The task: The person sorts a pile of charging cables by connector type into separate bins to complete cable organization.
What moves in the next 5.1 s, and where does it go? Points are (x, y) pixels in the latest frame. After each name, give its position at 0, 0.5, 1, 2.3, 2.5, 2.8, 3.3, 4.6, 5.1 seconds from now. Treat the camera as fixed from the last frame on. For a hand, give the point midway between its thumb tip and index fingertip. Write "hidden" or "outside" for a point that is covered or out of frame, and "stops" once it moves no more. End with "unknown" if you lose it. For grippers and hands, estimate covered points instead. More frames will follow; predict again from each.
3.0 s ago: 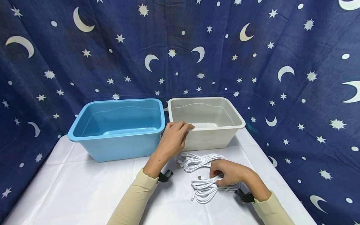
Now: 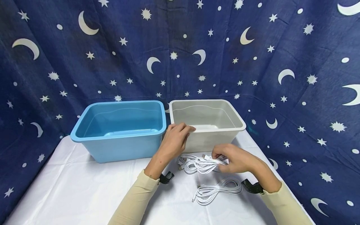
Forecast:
coiled white charging cable: (213, 164) (213, 149) (212, 134) (204, 123) hidden hidden hidden hidden hidden
right hand: (220, 164) (220, 150) (221, 136) (207, 118) (207, 118) (208, 120) (208, 125) (221, 148) (219, 167)

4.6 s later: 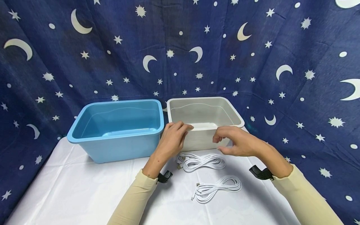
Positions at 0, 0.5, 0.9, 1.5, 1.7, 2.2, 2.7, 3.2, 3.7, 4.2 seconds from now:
coiled white charging cable: (218, 187) (218, 187) (218, 187) (218, 187) (213, 189) (212, 189) (212, 190) (212, 187) (212, 181) (212, 171)
right hand: (219, 147) (218, 165) (216, 176) (220, 190) (220, 190) (220, 187) (221, 188) (221, 185) (222, 180) (224, 170)

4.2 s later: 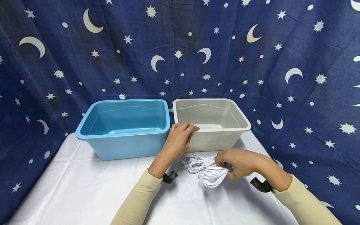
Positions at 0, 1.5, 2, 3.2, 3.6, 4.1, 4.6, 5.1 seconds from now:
coiled white charging cable: (219, 173) (219, 121) (214, 115) hidden hidden hidden hidden hidden
right hand: (230, 172) (230, 122) (224, 117) (214, 116) (214, 118) (214, 122) (219, 125) (219, 133)

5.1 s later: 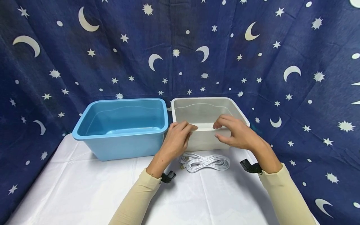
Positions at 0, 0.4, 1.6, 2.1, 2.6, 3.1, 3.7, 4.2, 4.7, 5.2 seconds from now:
coiled white charging cable: (208, 163) (208, 163) (208, 163) (204, 163) (204, 164) (205, 164) (206, 164) (207, 162) (210, 158) (213, 151)
right hand: (218, 133) (217, 143) (208, 163) (208, 165) (207, 165) (208, 166) (210, 165) (214, 163) (218, 159) (222, 152)

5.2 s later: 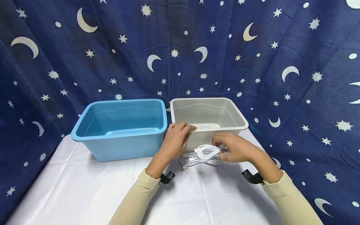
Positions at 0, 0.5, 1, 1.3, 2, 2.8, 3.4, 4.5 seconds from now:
coiled white charging cable: (212, 151) (215, 139) (212, 124) (212, 118) (206, 114) (204, 124) stops
right hand: (221, 152) (224, 140) (221, 125) (219, 120) (215, 116) (211, 117) (209, 118) (214, 129)

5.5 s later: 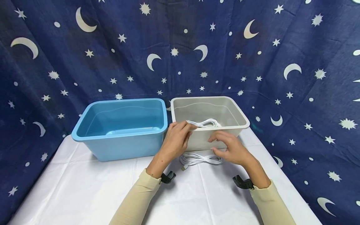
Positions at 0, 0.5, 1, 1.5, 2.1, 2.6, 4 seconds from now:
right hand: (212, 146) (205, 155) (204, 160) (204, 161) (205, 160) (207, 160) (217, 154)

